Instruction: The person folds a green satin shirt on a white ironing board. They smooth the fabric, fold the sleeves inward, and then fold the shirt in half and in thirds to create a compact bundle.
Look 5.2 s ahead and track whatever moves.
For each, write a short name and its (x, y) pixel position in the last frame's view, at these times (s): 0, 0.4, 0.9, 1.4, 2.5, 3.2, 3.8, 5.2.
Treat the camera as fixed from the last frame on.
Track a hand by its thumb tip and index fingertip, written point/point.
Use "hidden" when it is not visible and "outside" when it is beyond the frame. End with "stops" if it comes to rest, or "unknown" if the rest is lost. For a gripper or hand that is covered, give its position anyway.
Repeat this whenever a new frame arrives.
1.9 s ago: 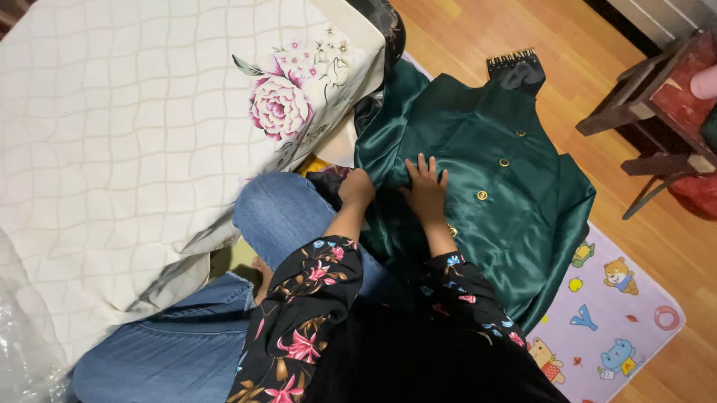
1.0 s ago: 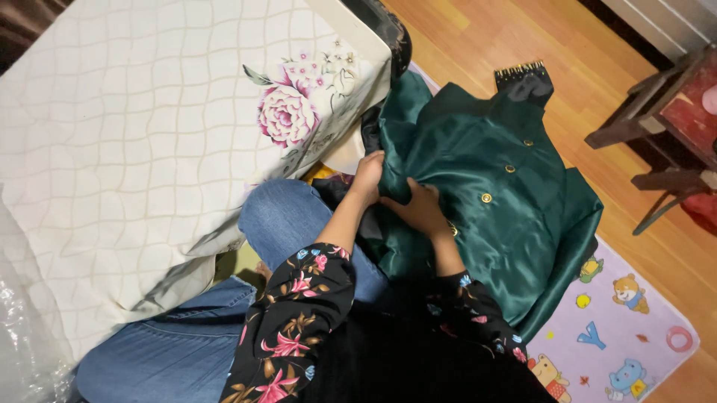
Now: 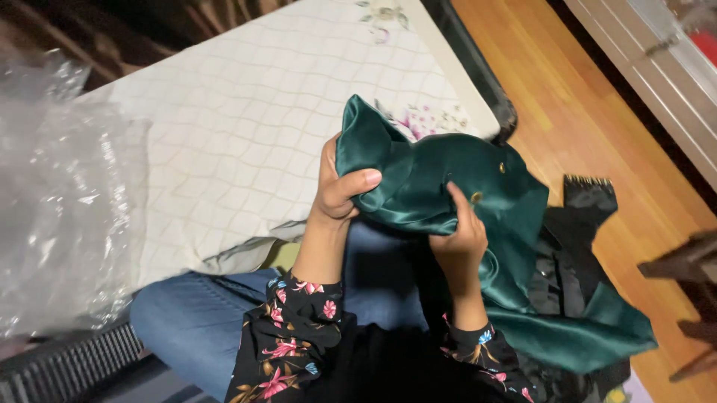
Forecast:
green satin shirt: (465, 201) (374, 155) (265, 135) (325, 166) (186, 186) (208, 194) (158, 215) (138, 255)
left hand: (380, 175)/(368, 156) (260, 139)/(254, 140) (228, 141)/(77, 207) (206, 153)/(195, 139) outside (136, 294)/(76, 298) (106, 308)/outside (25, 351)/outside
right hand: (439, 209)/(447, 181) (427, 125)/(431, 112) (245, 92)/(249, 61) (246, 142)/(234, 96) (50, 133)/outside (99, 291)/(119, 259) (5, 304)/outside outside

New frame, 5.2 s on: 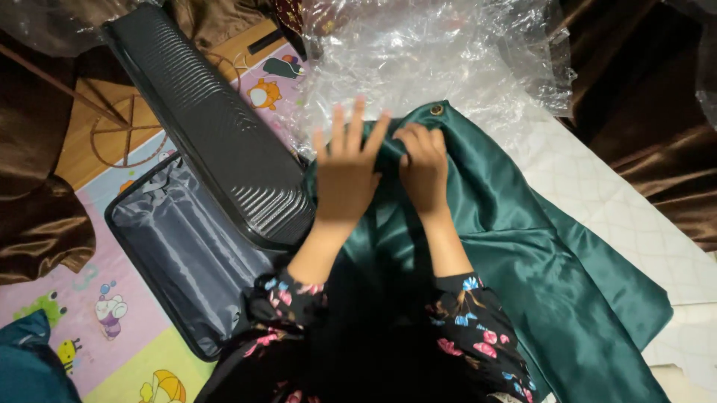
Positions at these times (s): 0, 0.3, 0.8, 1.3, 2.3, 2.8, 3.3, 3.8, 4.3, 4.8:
green satin shirt: (487, 241) (483, 236) (482, 236) (483, 242) (474, 232) (466, 212) (485, 201) (466, 211) (472, 216) (499, 217)
left hand: (374, 177)/(385, 111) (370, 133)/(374, 137) (409, 130)/(363, 73) (376, 131)/(380, 130) (415, 126)/(424, 116) (492, 161)/(527, 150) (512, 137)/(518, 113) (514, 247)/(566, 225) (579, 238)/(596, 220) (653, 234)/(664, 225)
right hand: (400, 146)/(394, 137) (396, 148)/(404, 115) (427, 157)/(430, 133) (385, 204)/(424, 146) (466, 219)/(501, 178) (484, 186)/(488, 180) (519, 247)/(588, 229) (548, 262)/(557, 240) (560, 296)/(611, 307) (629, 321)/(643, 334)

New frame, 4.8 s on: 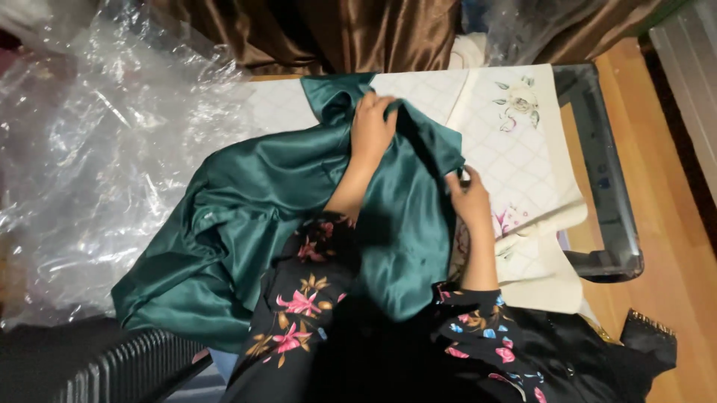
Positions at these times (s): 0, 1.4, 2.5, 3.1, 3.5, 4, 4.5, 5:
green satin shirt: (314, 196) (325, 194) (362, 176) (432, 147) (445, 151) (440, 153) (437, 164) (410, 164)
left hand: (396, 113)/(395, 101) (405, 175)/(405, 173) (366, 203)/(358, 173) (438, 217)/(452, 180) (481, 224)/(477, 199) (445, 206)/(445, 195) (358, 175)/(377, 166) (273, 147)/(245, 109)
right hand: (448, 174)/(466, 169) (442, 172)/(460, 166) (439, 174)/(457, 176) (537, 153)/(551, 157) (497, 197)/(540, 176) (476, 191)/(484, 173) (365, 173)/(375, 153) (327, 184)/(335, 157)

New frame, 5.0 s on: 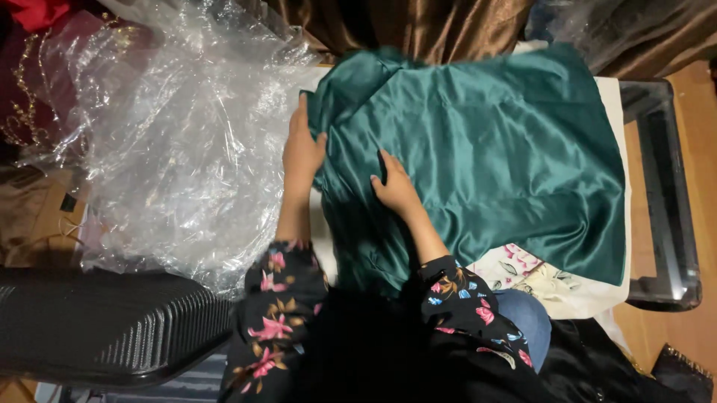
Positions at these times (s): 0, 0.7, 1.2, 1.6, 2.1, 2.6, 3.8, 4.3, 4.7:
green satin shirt: (459, 162) (448, 160) (440, 154) (445, 162) (442, 159) (436, 158) (421, 161) (414, 162) (406, 160)
left hand: (324, 135)/(302, 96) (297, 175)/(296, 180) (383, 190)/(379, 170) (414, 204)/(414, 186) (469, 253)/(478, 222) (439, 239)/(454, 206) (503, 219)/(509, 193) (530, 266)/(540, 238) (496, 183)/(496, 184)
right hand: (371, 176)/(381, 150) (355, 187)/(367, 159) (383, 192)/(380, 168) (414, 193)/(408, 174) (505, 211)/(488, 218) (512, 229)/(505, 231) (508, 200)/(511, 178) (558, 207)/(555, 194) (631, 205)/(611, 202)

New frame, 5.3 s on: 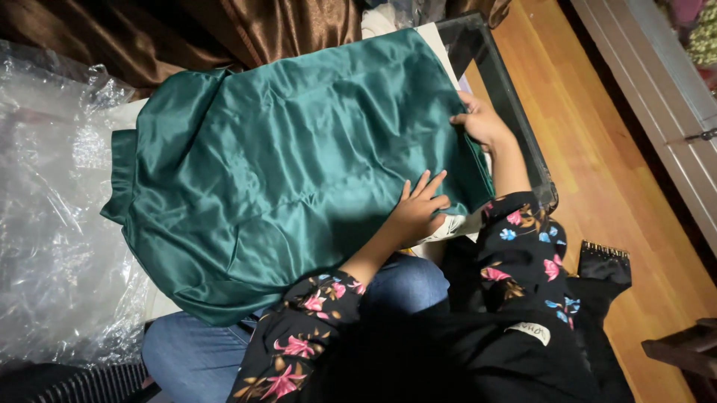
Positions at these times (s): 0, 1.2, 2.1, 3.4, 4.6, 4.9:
green satin shirt: (297, 168) (303, 163) (298, 166) (325, 159) (339, 151) (340, 149)
left hand: (442, 218)/(442, 211) (389, 186)/(387, 161) (390, 190)/(392, 166) (337, 210)/(332, 187) (273, 221)/(263, 198) (229, 215)/(194, 201)
right hand: (451, 120)/(445, 93) (468, 163)/(476, 139) (441, 168)/(448, 143) (345, 204)/(341, 177) (276, 223)/(267, 197) (276, 223)/(269, 195)

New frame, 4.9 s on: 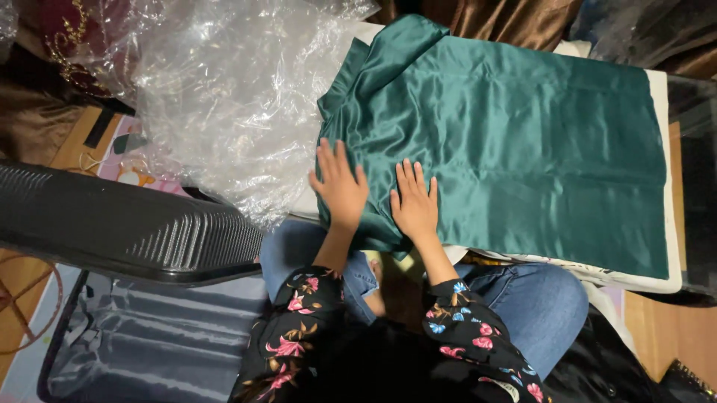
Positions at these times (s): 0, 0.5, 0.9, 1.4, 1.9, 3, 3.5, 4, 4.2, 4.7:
green satin shirt: (487, 148) (482, 148) (477, 152) (474, 144) (477, 146) (470, 148) (468, 149) (464, 142) (458, 137) (456, 141)
left hand: (359, 166)/(339, 142) (320, 129)/(319, 139) (355, 147)/(346, 136) (349, 167)/(340, 144) (396, 186)/(397, 155) (458, 206)/(465, 183) (460, 207)/(466, 180) (517, 206)/(528, 183) (523, 214)/(536, 188) (527, 197)/(522, 184)
right hand: (393, 192)/(398, 164) (380, 187)/(391, 159) (395, 176)/(398, 153) (405, 183)/(411, 158) (398, 175)/(400, 153) (466, 187)/(463, 170) (503, 208)/(507, 185) (534, 191)/(549, 166) (530, 204)/(533, 179) (607, 201)/(634, 181)

